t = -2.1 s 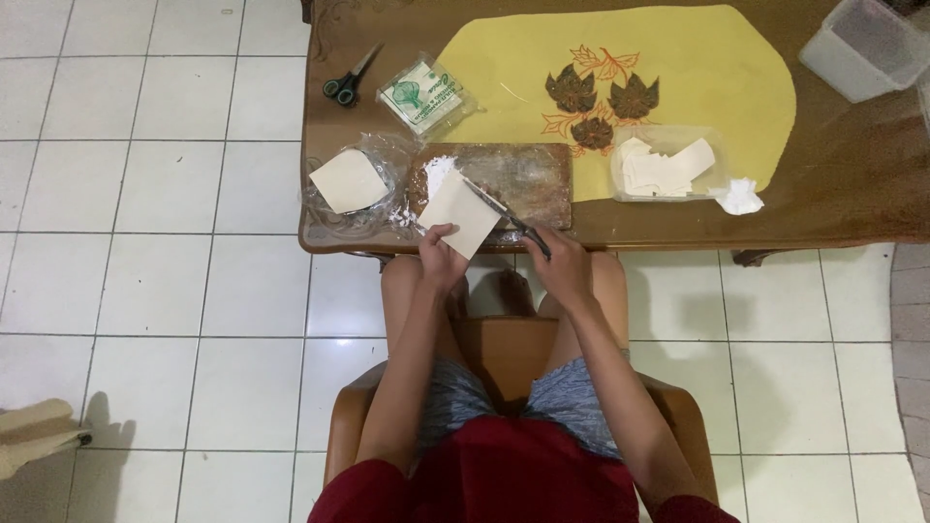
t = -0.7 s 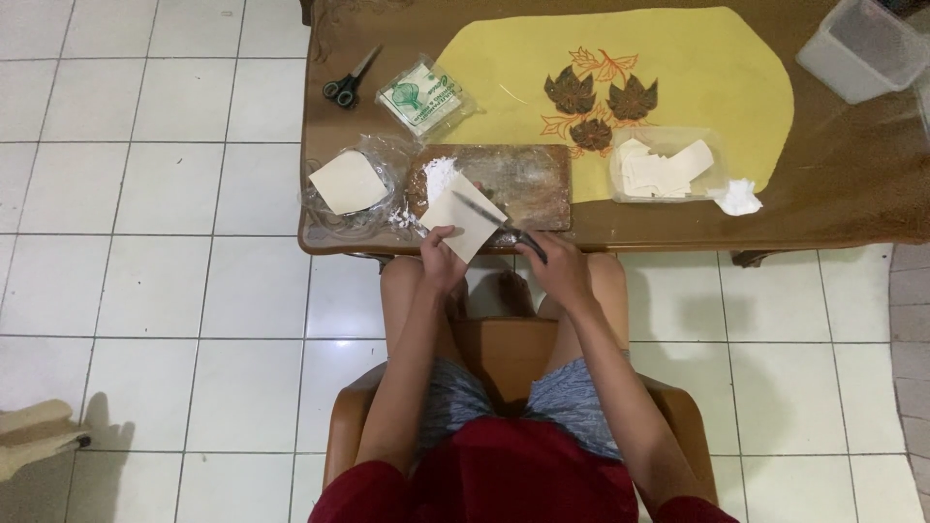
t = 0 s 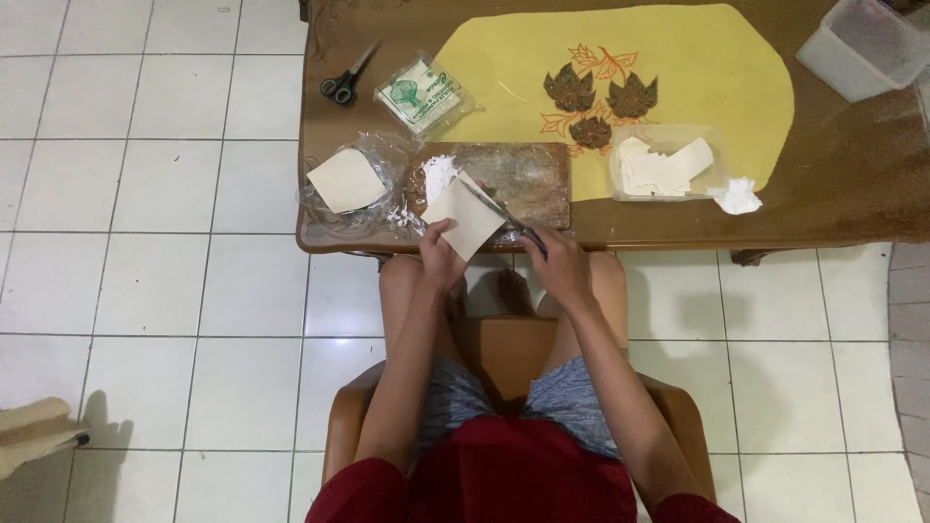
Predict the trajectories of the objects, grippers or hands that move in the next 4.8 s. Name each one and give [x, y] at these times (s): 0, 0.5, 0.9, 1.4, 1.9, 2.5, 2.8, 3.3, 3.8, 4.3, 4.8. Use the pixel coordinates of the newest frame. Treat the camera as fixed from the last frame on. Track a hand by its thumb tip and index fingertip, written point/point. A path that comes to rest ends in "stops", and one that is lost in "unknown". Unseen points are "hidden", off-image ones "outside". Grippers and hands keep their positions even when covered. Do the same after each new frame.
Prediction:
left hand: [449, 214]/[466, 204] [434, 207]/[455, 198] [429, 206]/[450, 194] [432, 208]/[452, 196] [431, 205]/[451, 193] stops

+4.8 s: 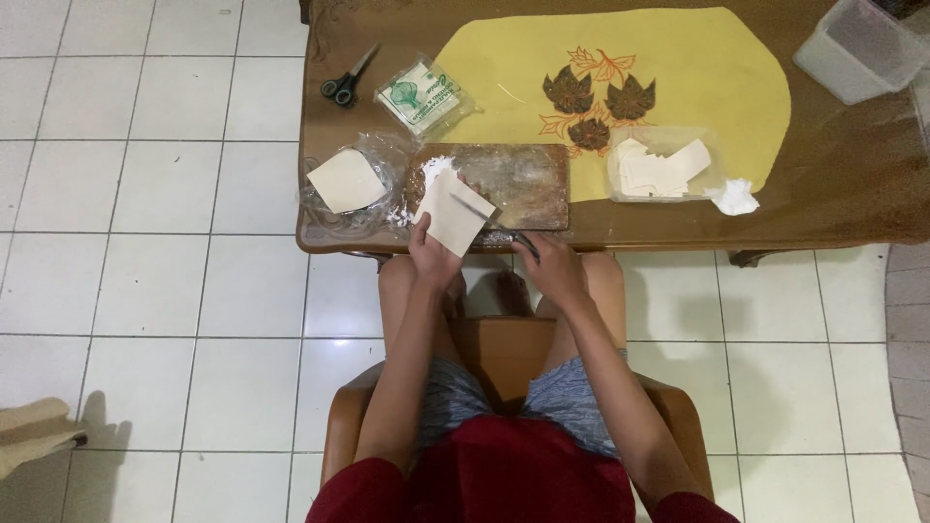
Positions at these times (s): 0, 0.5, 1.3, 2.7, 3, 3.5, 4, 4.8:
black-handled knife: [496, 224] [501, 214] [504, 217] [485, 247] [486, 240] [484, 245] [485, 243] [498, 223]

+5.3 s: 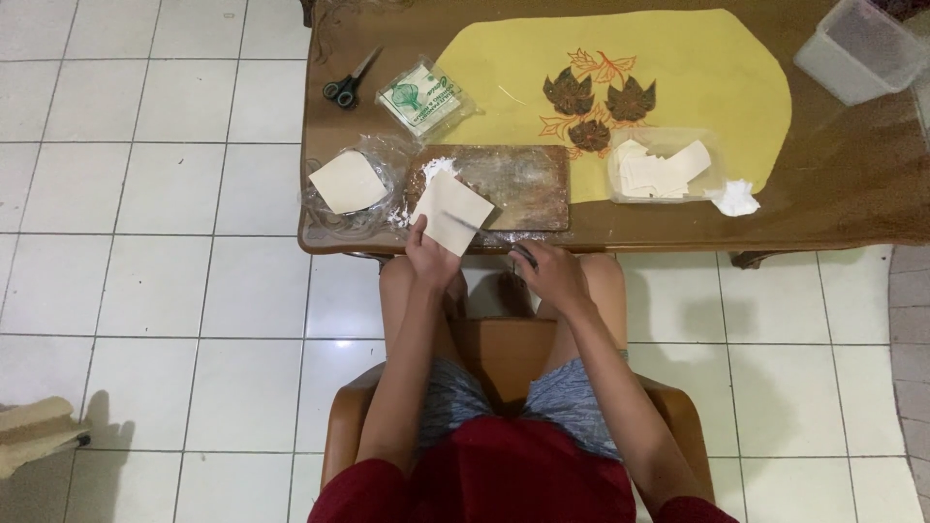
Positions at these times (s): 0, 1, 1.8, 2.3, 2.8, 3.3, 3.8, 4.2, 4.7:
black-handled knife: [490, 235] [501, 219] [501, 222] [507, 216] [494, 230] [486, 242] [496, 231] [506, 219] [487, 245]
right hand: [513, 256]/[516, 247] [520, 242]/[527, 241] [520, 244]/[523, 240] [523, 238]/[528, 236] [517, 248]/[519, 244] [512, 260]/[514, 252] [518, 251]/[519, 244] [525, 241]/[526, 236] [513, 262]/[512, 254]

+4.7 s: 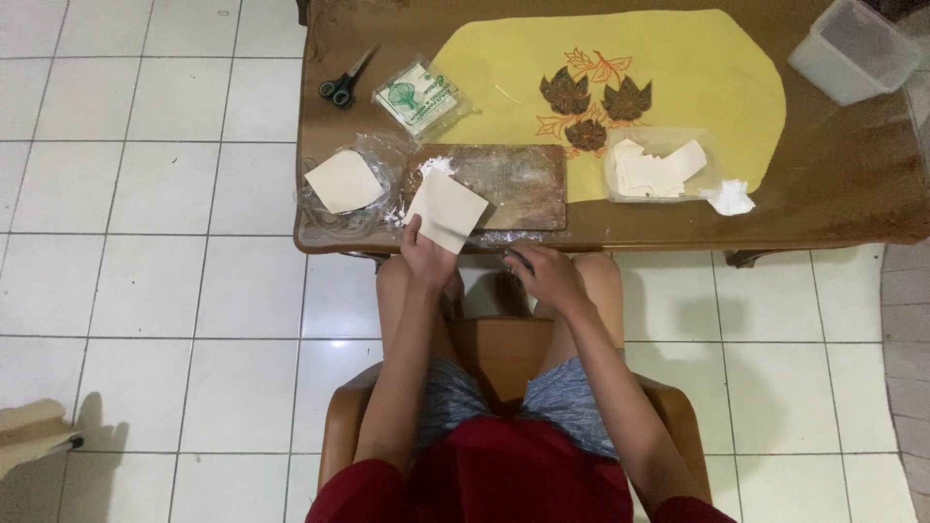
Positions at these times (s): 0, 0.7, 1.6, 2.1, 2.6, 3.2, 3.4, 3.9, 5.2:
black-handled knife: [484, 243] [512, 215] [501, 193] [541, 211] [487, 239] [520, 213] [494, 229] [524, 204] [548, 191]
square pale dough wrapper: [448, 209] [462, 211] [479, 185] [476, 211] [466, 210] [464, 207] [466, 208] [471, 209] [507, 203]
left hand: [418, 212]/[434, 195] [434, 207]/[452, 194] [444, 207]/[475, 206] [447, 205]/[466, 195] [424, 207]/[450, 191] [433, 208]/[451, 191] [436, 207]/[454, 190] [438, 206]/[457, 190] [492, 207]/[481, 185]
right hand: [510, 260]/[509, 252] [513, 231]/[517, 224] [507, 213]/[507, 209] [529, 234]/[533, 229] [511, 253]/[512, 253] [527, 229]/[525, 226] [513, 244]/[514, 236] [531, 221]/[529, 225] [537, 230]/[542, 227]

